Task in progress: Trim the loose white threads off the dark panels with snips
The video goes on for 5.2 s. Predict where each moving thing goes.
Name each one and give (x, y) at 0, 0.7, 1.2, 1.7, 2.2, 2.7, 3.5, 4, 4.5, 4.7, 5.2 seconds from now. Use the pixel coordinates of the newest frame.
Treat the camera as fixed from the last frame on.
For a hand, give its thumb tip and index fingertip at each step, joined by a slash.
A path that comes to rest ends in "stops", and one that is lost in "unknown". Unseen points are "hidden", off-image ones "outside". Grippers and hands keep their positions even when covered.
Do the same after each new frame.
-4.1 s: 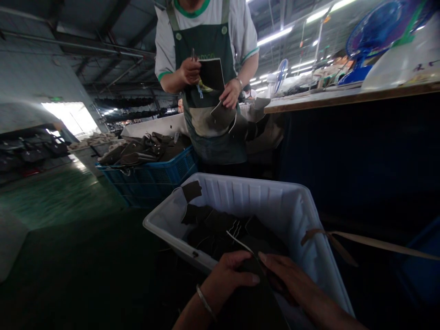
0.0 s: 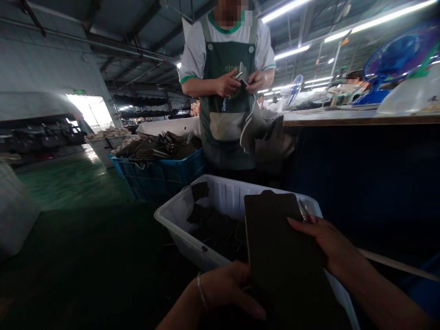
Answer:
metal thread snips: (304, 213) (319, 231) (306, 235) (298, 252) (289, 273) (278, 267) (299, 251) (298, 235) (297, 257) (277, 280) (275, 279)
dark white-edged panel: (285, 261) (290, 239) hidden hidden hidden hidden hidden hidden hidden hidden hidden
dark white-edged panel: hidden (271, 287) (244, 286) (255, 299) (257, 295) (260, 292) (266, 248) (273, 252) (254, 235) (258, 237) (265, 237)
left hand: (272, 323)/(286, 292) (248, 251)/(251, 240) (246, 245)/(252, 251) (265, 272)/(269, 287) (268, 273)/(275, 291) (270, 269)/(277, 284) (263, 257)/(264, 264) (259, 251)/(271, 254) (245, 236)/(255, 239) (248, 236)/(258, 240) (253, 238)/(263, 238)
right hand: (286, 221)/(283, 220) (305, 231)/(306, 232) (304, 240)/(300, 238) unknown

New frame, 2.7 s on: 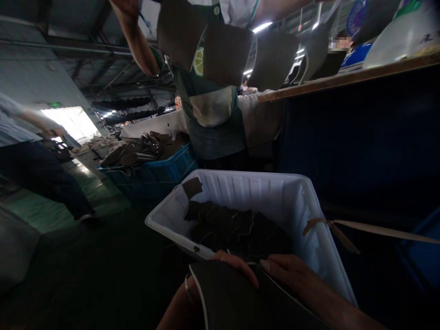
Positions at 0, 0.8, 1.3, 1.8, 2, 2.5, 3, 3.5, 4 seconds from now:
metal thread snips: (260, 266) (282, 244) (281, 224) (278, 252) (258, 283) (256, 280) (254, 277) (260, 273) (263, 269)
dark white-edged panel: (237, 301) (247, 244) (255, 248) (235, 232) (240, 233) (245, 232) stops
left hand: (246, 273)/(259, 286) (243, 256)/(248, 262) (240, 249)/(255, 249) (225, 235)/(238, 235) (228, 234)/(240, 236) (232, 236)/(244, 234) (232, 236)/(244, 235) (232, 234)/(245, 234) (229, 231)/(243, 232)
right hand: (260, 259)/(273, 286) (271, 260)/(279, 268) (270, 229)/(274, 238) (279, 256)/(276, 276) (258, 276)/(269, 300) (261, 281)/(263, 290) (253, 272)/(263, 299) (257, 266)/(272, 294) (257, 264)/(267, 286)

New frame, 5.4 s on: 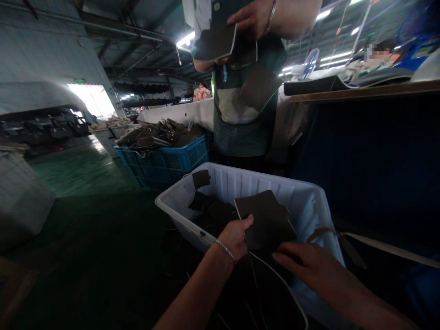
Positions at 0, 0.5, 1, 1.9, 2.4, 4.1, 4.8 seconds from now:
metal thread snips: hidden hidden hidden hidden (279, 277) (311, 166) (262, 210)
dark white-edged panel: (265, 220) (270, 221) (279, 224) (276, 221) hidden hidden hidden
dark white-edged panel: hidden hidden hidden hidden hidden (280, 202) (269, 203)
left hand: (254, 216)/(267, 219) (260, 218)/(267, 222) (270, 222)/(273, 217) (273, 216)/(274, 212) unknown
right hand: (274, 254)/(281, 271) (255, 254)/(253, 264) (254, 252)/(262, 270) (267, 261)/(269, 267) (266, 274)/(268, 287) (309, 173)/(295, 185) (260, 207)/(264, 226)

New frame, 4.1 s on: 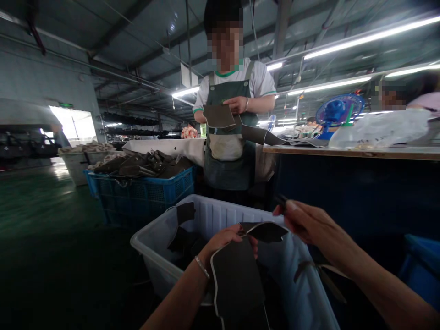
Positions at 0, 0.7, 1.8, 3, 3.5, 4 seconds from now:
metal thread snips: (282, 202) (251, 240) (265, 219) (253, 236) (255, 233) (282, 220)
dark white-edged panel: (236, 280) (231, 284) (249, 221) (249, 280) (251, 276) (269, 238)
left hand: (241, 242)/(252, 231) (239, 247)/(254, 232) (236, 229)/(247, 235) (252, 254)/(252, 245) (250, 243)/(251, 225) (231, 266)/(220, 263)
right hand: (281, 207)/(274, 216) (251, 236)/(254, 256) (257, 226)/(267, 231) (251, 234)/(263, 252) (250, 231)/(254, 243) (268, 225)/(273, 230)

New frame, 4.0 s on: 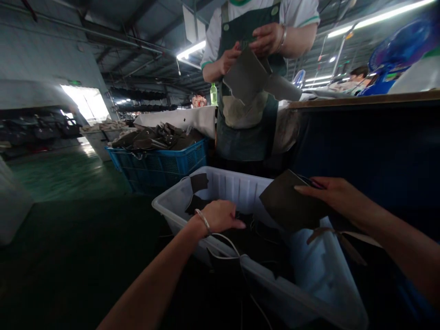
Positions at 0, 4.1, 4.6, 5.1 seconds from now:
metal thread snips: (311, 182) (284, 217) (289, 212) (280, 211)
right hand: (292, 188)/(297, 195) (291, 217)/(299, 239) (296, 215)/(315, 238) (289, 205)/(288, 225)

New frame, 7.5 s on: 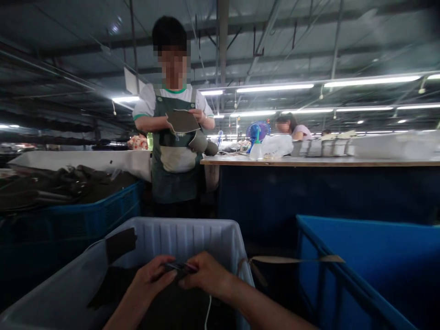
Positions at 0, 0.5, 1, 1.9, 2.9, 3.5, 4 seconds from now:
metal thread snips: (179, 267) (214, 224) (189, 258) (174, 284) (184, 272) (221, 230) (208, 238)
dark white-edged panel: (177, 303) (209, 268) hidden hidden hidden hidden hidden
dark white-edged panel: hidden hidden (171, 304) outside (157, 313) (202, 247) (186, 260)
right hand: (180, 287)/(189, 281) (210, 240)/(213, 240) (199, 248)/(196, 265) (174, 281)/(178, 305) (175, 293)/(182, 289) (208, 231)/(213, 239) (200, 237)/(205, 248)

